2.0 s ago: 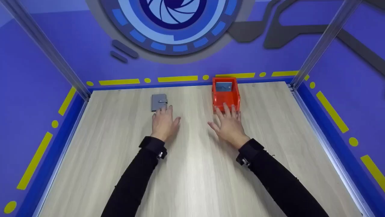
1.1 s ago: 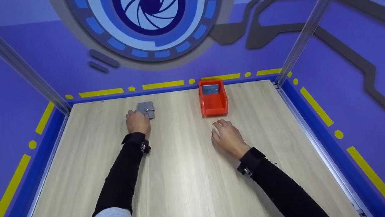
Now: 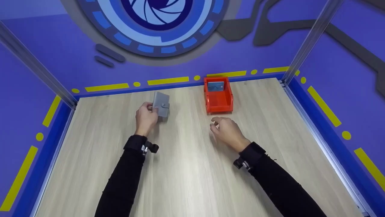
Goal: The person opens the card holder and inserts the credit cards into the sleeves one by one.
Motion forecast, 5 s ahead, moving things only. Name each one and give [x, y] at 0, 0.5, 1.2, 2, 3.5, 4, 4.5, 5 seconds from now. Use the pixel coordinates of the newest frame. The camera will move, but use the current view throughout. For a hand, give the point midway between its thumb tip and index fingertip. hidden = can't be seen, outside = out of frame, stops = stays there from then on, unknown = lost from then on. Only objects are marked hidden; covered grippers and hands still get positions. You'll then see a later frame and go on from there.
grey card holder: [161, 104] [179, 109] [189, 122] [193, 121] [190, 123] [191, 123] [192, 127] [193, 128]
left hand: [157, 108] [175, 114] [187, 130] [192, 130] [187, 129] stops
right hand: [214, 125] [205, 123] [199, 128] [200, 129] [207, 121] [208, 118] [204, 122] [203, 125]

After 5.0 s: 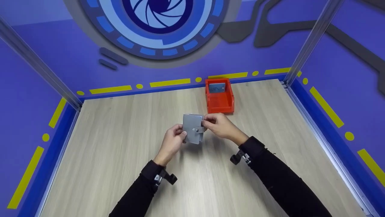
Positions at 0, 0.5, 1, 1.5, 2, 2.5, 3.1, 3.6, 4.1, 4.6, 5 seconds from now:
grey card holder: [193, 128] [195, 131] [201, 130] [202, 131] [203, 133] [204, 135] [199, 136] [199, 141] [198, 140] [199, 141] [197, 146]
left hand: [189, 133] [189, 132] [187, 133] [190, 134] [192, 135] [193, 137] [197, 139] [194, 139] [188, 137] [184, 135] [184, 140]
right hand: [204, 126] [205, 128] [206, 128] [207, 129] [208, 131] [208, 132] [206, 135] [207, 136] [212, 134] [216, 134] [216, 139]

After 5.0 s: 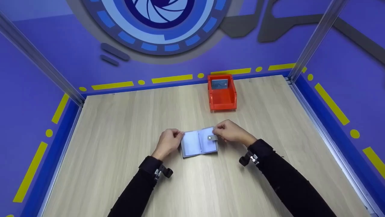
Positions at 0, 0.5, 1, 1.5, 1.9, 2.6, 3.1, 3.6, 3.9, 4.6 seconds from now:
right hand: [218, 136] [217, 137] [215, 135] [214, 137] [214, 135] [215, 134] [214, 134] [208, 133] [206, 131] [198, 133]

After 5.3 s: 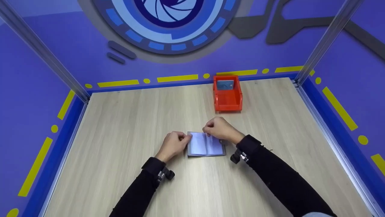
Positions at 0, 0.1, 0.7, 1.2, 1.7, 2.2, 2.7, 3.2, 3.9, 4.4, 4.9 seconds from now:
right hand: [207, 134] [209, 132] [223, 114] [233, 98] [233, 92] [234, 87] [235, 85] [235, 83] [235, 83] [236, 82] [236, 77]

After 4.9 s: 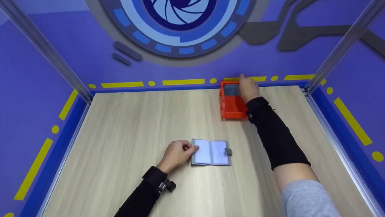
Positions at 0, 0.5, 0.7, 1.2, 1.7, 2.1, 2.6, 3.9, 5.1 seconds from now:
teal credit card: [232, 90] [232, 87] [232, 85] [228, 77] [219, 102] [214, 128] [215, 147] [211, 151] [207, 151]
right hand: [243, 83] [243, 85] [243, 86] [237, 84] [228, 112] [225, 135] [227, 153] [225, 157] [218, 159]

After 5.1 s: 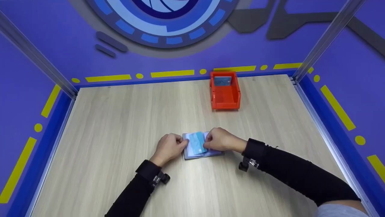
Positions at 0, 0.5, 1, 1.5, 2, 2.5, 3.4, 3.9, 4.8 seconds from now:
right hand: [210, 150] [208, 150] [208, 150] [206, 148] [209, 141] [216, 133] [216, 136] [218, 137] [201, 134]

